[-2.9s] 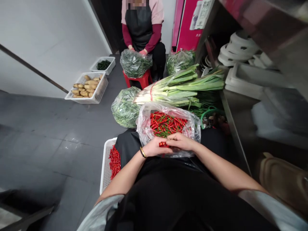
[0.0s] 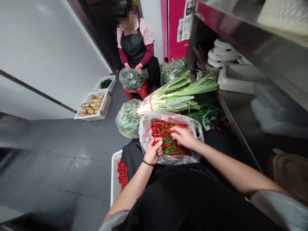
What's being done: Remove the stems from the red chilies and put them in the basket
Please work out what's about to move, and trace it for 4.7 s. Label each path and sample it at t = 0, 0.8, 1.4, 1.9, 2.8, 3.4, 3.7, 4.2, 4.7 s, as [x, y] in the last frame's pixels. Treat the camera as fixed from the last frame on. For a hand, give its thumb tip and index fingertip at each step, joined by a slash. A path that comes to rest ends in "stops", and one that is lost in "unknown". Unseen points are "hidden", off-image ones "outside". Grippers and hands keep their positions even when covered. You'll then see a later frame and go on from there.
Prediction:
handful of red chilies: [155, 142] [160, 152] [155, 152] [157, 152] [154, 148] [156, 145] [156, 147] [156, 150] [160, 145]
left hand: [163, 141]/[161, 141] [163, 147]/[164, 150] [159, 145]/[160, 146] [160, 146]/[160, 146] [161, 144]/[157, 150] [161, 141]/[161, 142] [161, 142]/[162, 144] [157, 141]/[158, 145] [169, 147]/[166, 145]
right hand: [173, 131]/[172, 129] [166, 172]/[173, 174] [159, 145]/[158, 141] [165, 86]/[165, 78] [163, 134]/[162, 134] [163, 148]/[168, 151] [162, 148]/[166, 153] [167, 148]/[169, 148] [168, 140]/[169, 142]

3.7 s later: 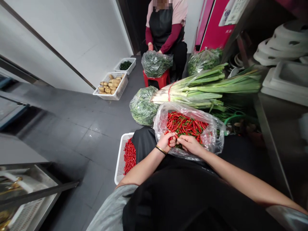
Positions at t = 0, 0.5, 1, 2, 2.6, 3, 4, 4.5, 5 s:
handful of red chilies: [170, 136] [169, 139] [174, 135] [172, 136] [166, 132] [176, 134] [178, 143] [125, 137] hidden
left hand: [176, 133]/[176, 134] [172, 130]/[171, 134] [185, 139]/[180, 137] [180, 133]/[178, 134] [172, 133]/[171, 129] [185, 138]/[178, 135] [187, 152]/[183, 146] [133, 136]/[128, 136] [176, 138]/[174, 135]
right hand: [177, 138]/[178, 144] [180, 140]/[181, 140] [185, 132]/[184, 135] [184, 143]/[188, 146] [176, 137]/[179, 135] [182, 130]/[186, 132] [187, 149]/[190, 153] [177, 123]/[178, 123] [182, 129]/[186, 132]

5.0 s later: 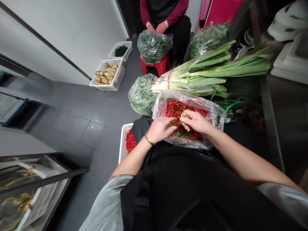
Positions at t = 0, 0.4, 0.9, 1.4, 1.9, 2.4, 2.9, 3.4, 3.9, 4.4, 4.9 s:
handful of red chilies: [177, 123] [173, 126] [168, 115] [179, 120] [168, 125] [177, 124] [169, 123] [174, 123] [169, 126] [171, 125] [170, 122]
left hand: [173, 128]/[171, 124] [181, 128]/[180, 129] [172, 115]/[173, 116] [180, 122]/[182, 121] [175, 127]/[170, 128] [186, 122]/[184, 123] [176, 122]/[174, 119] [182, 124]/[177, 124] [176, 126]/[172, 126] [180, 124]/[180, 124] [179, 124]/[178, 122]
right hand: [180, 118]/[184, 121] [181, 115]/[178, 112] [180, 113]/[179, 112] [183, 121]/[186, 122] [173, 120]/[173, 120] [182, 121]/[184, 126] [171, 112]/[175, 112] [179, 124]/[180, 127] [168, 111]/[169, 108] [178, 110]/[185, 112] [185, 117]/[189, 121]

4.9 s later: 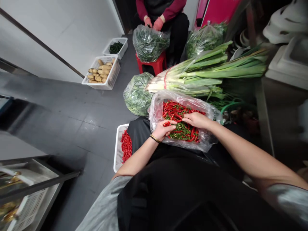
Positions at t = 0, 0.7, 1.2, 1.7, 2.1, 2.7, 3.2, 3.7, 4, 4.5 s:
handful of red chilies: [167, 124] [175, 121] [169, 141] [161, 133] [171, 130] [165, 123] [168, 129] [161, 127] [161, 128] [170, 131]
left hand: [177, 127]/[176, 124] [185, 128]/[182, 128] [181, 150]/[177, 150] [166, 131]/[165, 132] [181, 128]/[175, 132] [171, 122]/[171, 122] [174, 124]/[170, 129] [166, 125]/[166, 125] [171, 125]/[169, 125] [181, 129]/[174, 131]
right hand: [183, 119]/[187, 123] [185, 122]/[187, 127] [177, 144]/[186, 149] [174, 121]/[176, 121] [177, 123]/[178, 125] [176, 116]/[178, 117] [174, 113]/[174, 107] [182, 116]/[182, 118] [173, 114]/[177, 116] [174, 123]/[177, 126]

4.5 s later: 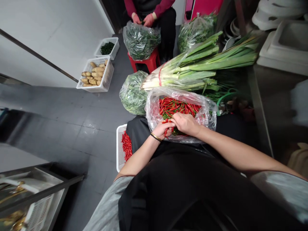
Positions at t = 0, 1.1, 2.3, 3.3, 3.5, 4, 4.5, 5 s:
handful of red chilies: [167, 126] [165, 124] [161, 123] [167, 127] [165, 126] [164, 128] [170, 117] [168, 118]
left hand: [177, 124]/[171, 126] [174, 121]/[171, 122] [167, 117]/[165, 120] [174, 123]/[170, 123] [171, 123]/[167, 123] [171, 122]/[167, 123] [176, 121]/[172, 119] [178, 122]/[171, 120]
right hand: [171, 119]/[173, 121] [175, 127]/[179, 133] [172, 126]/[176, 129] [178, 103]/[183, 103] [180, 106]/[181, 107] [168, 102]/[171, 101] [177, 116]/[180, 118] [174, 116]/[180, 119]

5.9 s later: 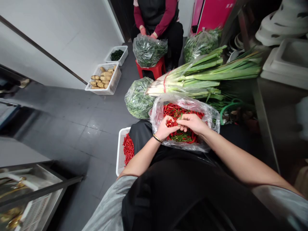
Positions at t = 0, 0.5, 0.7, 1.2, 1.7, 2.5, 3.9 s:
handful of red chilies: [171, 123] [138, 127] [123, 134] hidden hidden hidden hidden
single red chili: hidden hidden hidden [172, 121] [175, 128] [157, 119] [149, 120]
left hand: [181, 129]/[174, 123] [147, 126]/[141, 123] [130, 135]/[126, 134] [152, 123]/[150, 117] [181, 127]/[178, 131] [162, 118]/[162, 121] [149, 114]/[152, 117]
right hand: [176, 121]/[180, 124] [187, 120]/[187, 117] [176, 118]/[177, 118] [173, 116]/[172, 117] [177, 122]/[177, 121] [197, 122]/[202, 111] [189, 116]/[192, 110]

